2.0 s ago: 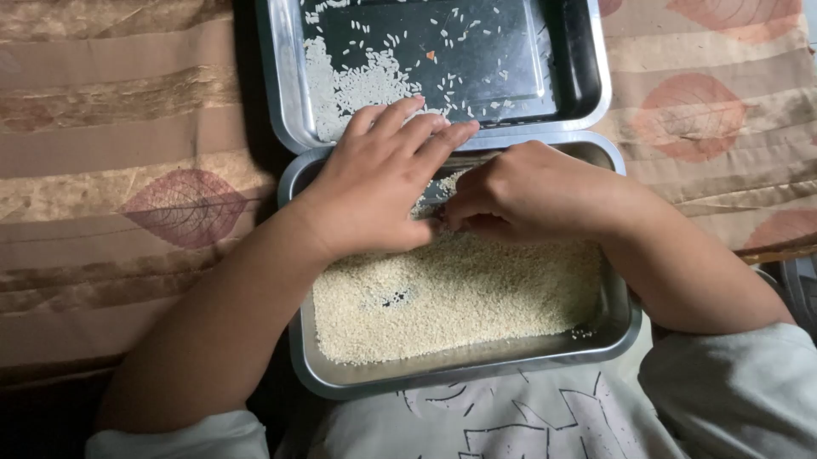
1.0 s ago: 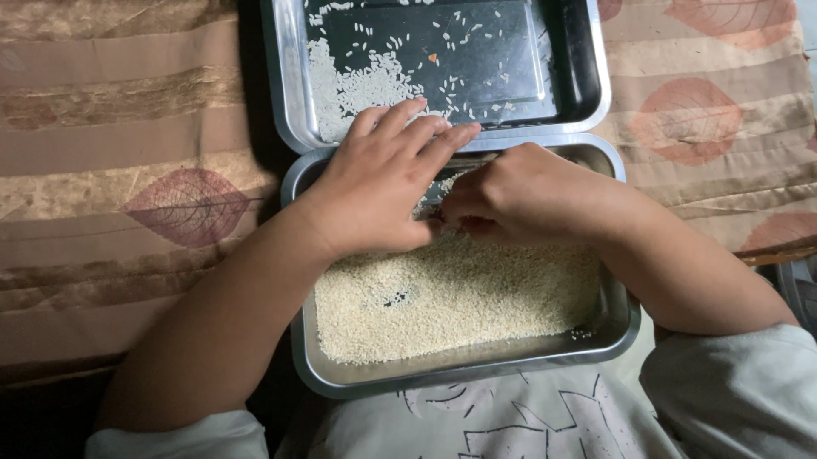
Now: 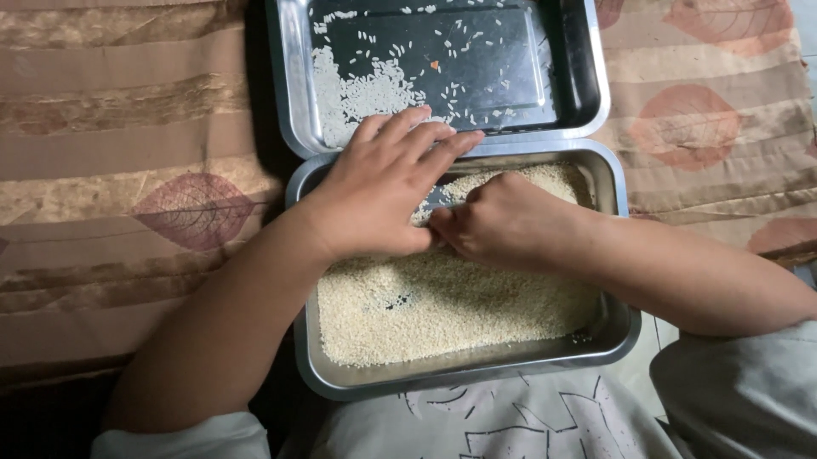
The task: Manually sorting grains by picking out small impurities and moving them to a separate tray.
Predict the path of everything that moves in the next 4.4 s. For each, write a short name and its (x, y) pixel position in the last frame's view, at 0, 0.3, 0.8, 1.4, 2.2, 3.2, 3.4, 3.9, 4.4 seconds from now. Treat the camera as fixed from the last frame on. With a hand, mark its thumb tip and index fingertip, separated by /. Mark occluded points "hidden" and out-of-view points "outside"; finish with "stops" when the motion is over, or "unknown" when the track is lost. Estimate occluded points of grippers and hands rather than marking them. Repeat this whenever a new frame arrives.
white rice grain: (433, 223) (451, 204) (452, 175) (405, 99) (396, 73) hidden hidden hidden hidden
left hand: (427, 235)/(478, 134) (444, 212)/(457, 139) (460, 194)/(451, 187) (410, 89)/(387, 90) (394, 72)/(380, 77) (421, 244)/(414, 219) (441, 247)/(415, 217) (410, 215)/(408, 209) (428, 225)/(413, 203)
right hand: (438, 228)/(471, 234) (463, 208)/(473, 215) (467, 187)/(472, 181) (474, 156)/(481, 159) (463, 235)/(466, 232) (475, 240)/(466, 253) (470, 242)/(442, 251) (470, 234)/(449, 241) (470, 237)/(447, 239)

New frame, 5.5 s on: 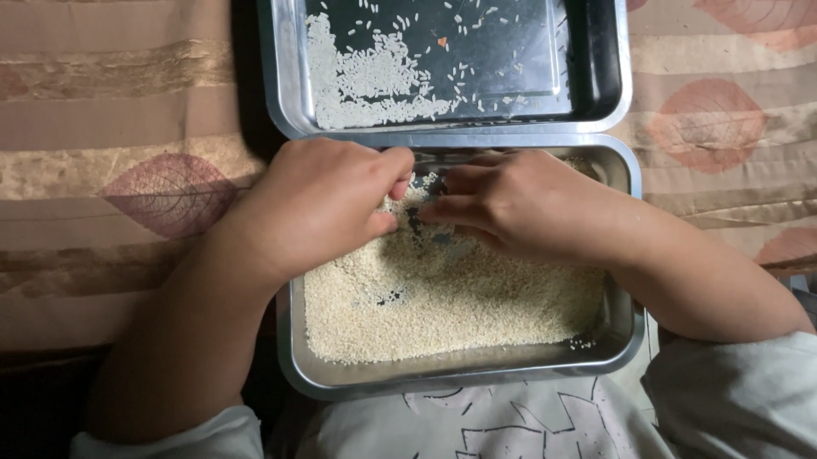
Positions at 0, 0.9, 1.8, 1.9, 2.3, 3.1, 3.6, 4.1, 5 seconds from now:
white rice grain: hidden hidden hidden hidden (413, 185) (502, 119) (493, 125) hidden hidden
left hand: (390, 225)/(392, 200) (386, 217)/(395, 204) (376, 222)/(390, 202) (375, 220)/(387, 203) (367, 216)/(387, 201) (351, 188)/(362, 203) (412, 187)/(499, 156) (408, 195)/(412, 222) (419, 207)/(435, 231)
right hand: (451, 227)/(422, 213) (453, 218)/(418, 218) (435, 214)/(430, 206) (431, 210)/(438, 207) (413, 203)/(424, 206) (517, 105)/(509, 119) (497, 109)/(500, 125) (515, 153)/(487, 189) (504, 171)/(479, 197)

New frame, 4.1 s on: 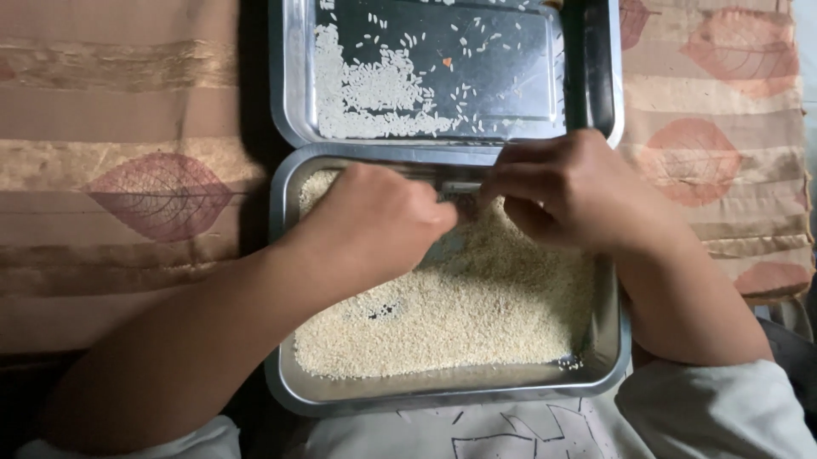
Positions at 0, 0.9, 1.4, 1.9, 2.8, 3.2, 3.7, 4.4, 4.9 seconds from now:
left hand: (405, 210)/(408, 237) (416, 223)/(431, 247) (415, 232)/(412, 240) (389, 226)/(390, 231) (386, 218)/(388, 224) (404, 225)/(394, 212) (415, 201)/(430, 205) (411, 199)/(415, 214) (407, 199)/(412, 226)
right hand: (513, 176)/(485, 208) (503, 192)/(476, 216) (485, 249)/(480, 265) (476, 252)/(447, 265) (478, 227)/(484, 236) (499, 202)/(496, 215) (522, 195)/(522, 201) (494, 213)/(468, 207) (496, 209)/(465, 198)

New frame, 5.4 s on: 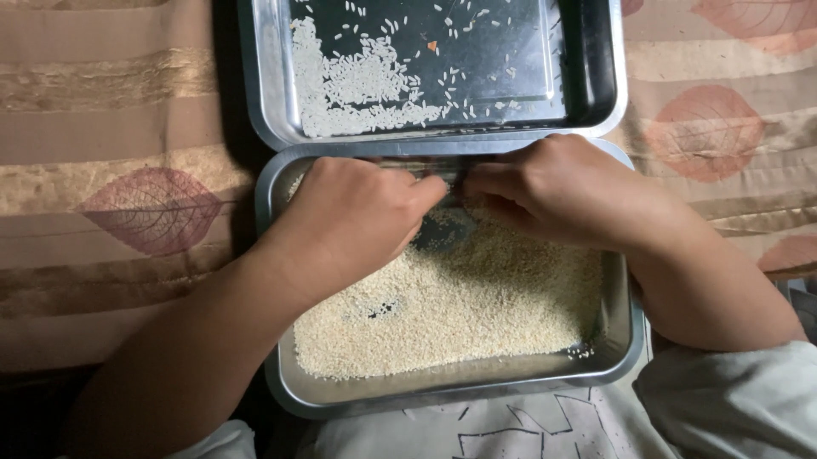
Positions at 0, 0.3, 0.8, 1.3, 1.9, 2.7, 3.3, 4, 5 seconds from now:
left hand: (394, 194)/(400, 212) (393, 198)/(402, 212) (394, 197)/(404, 208) (402, 195)/(403, 208) (403, 199)/(405, 207) (400, 216)/(423, 251) (402, 211)/(406, 223) (407, 214)/(412, 219) (398, 211)/(420, 233)
right hand: (481, 198)/(467, 192) (481, 203)/(469, 206) (463, 208)/(460, 204) (458, 206)/(475, 205) (458, 208)/(469, 206) (507, 142)/(493, 133) (467, 234)/(447, 230) (462, 228)/(464, 223) (524, 107)/(512, 116)

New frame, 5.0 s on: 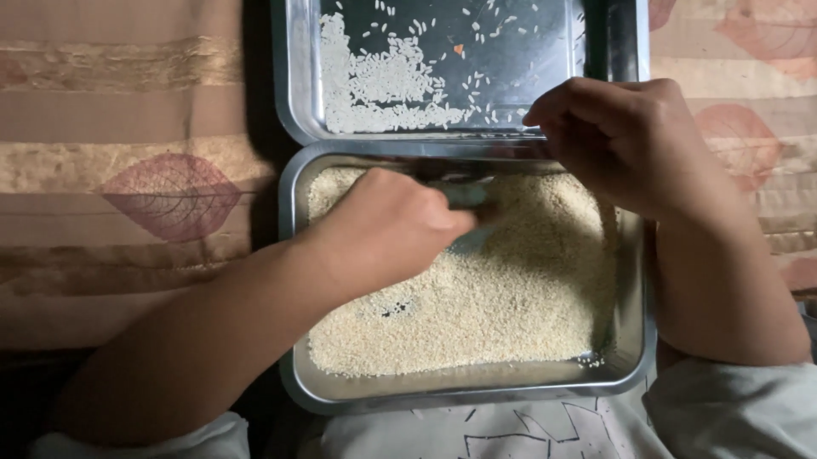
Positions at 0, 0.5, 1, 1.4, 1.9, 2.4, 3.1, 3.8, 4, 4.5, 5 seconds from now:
left hand: (416, 213)/(436, 237) (400, 189)/(435, 200) (405, 185)/(409, 216) (408, 184)/(447, 190) (437, 195)/(495, 191) (428, 196)/(443, 194) (433, 206)/(467, 196) (432, 199)/(455, 192) (446, 194)/(471, 193) (445, 191)/(465, 193) (453, 199)/(480, 206)
right hand: (550, 117)/(537, 125) (516, 201)/(497, 191) (533, 221)/(494, 214) (540, 198)/(517, 187) (523, 203)/(496, 201) (514, 193)/(509, 193) (509, 189)/(505, 186) (547, 178)/(561, 192) (535, 195)/(540, 198) (525, 192)/(519, 196) (522, 196)/(516, 196)

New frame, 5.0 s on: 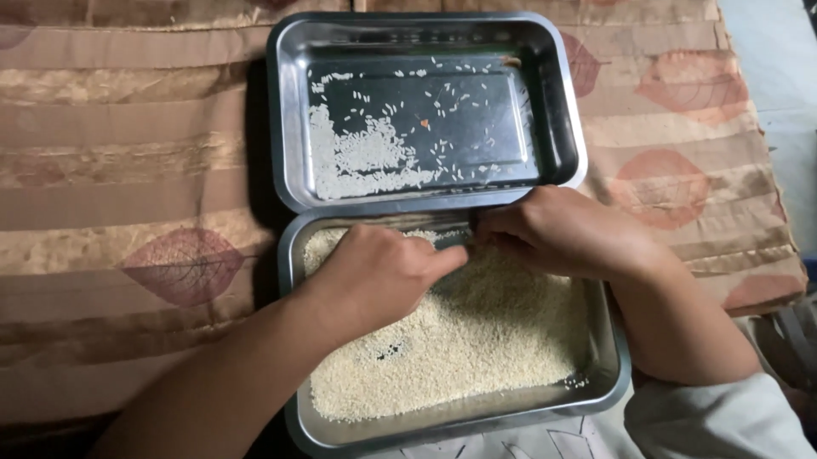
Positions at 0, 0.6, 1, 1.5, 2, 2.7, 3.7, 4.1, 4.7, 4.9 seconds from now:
left hand: (431, 252)/(457, 256) (418, 266)/(437, 267) (415, 257)/(427, 256) (410, 258)/(435, 239) (411, 259)/(431, 244) (402, 247)/(430, 221) (406, 249)/(417, 240) (406, 247)/(424, 233) (406, 247)/(424, 231) (407, 247)/(427, 224)
right hand: (491, 245)/(487, 244) (489, 264)/(462, 261) (471, 274)/(436, 287) (472, 267)/(434, 275) (472, 268)/(446, 268) (441, 271)/(433, 274) (454, 277)/(434, 272) (451, 276)/(434, 284) (440, 273)/(441, 270) (435, 273)/(438, 271)

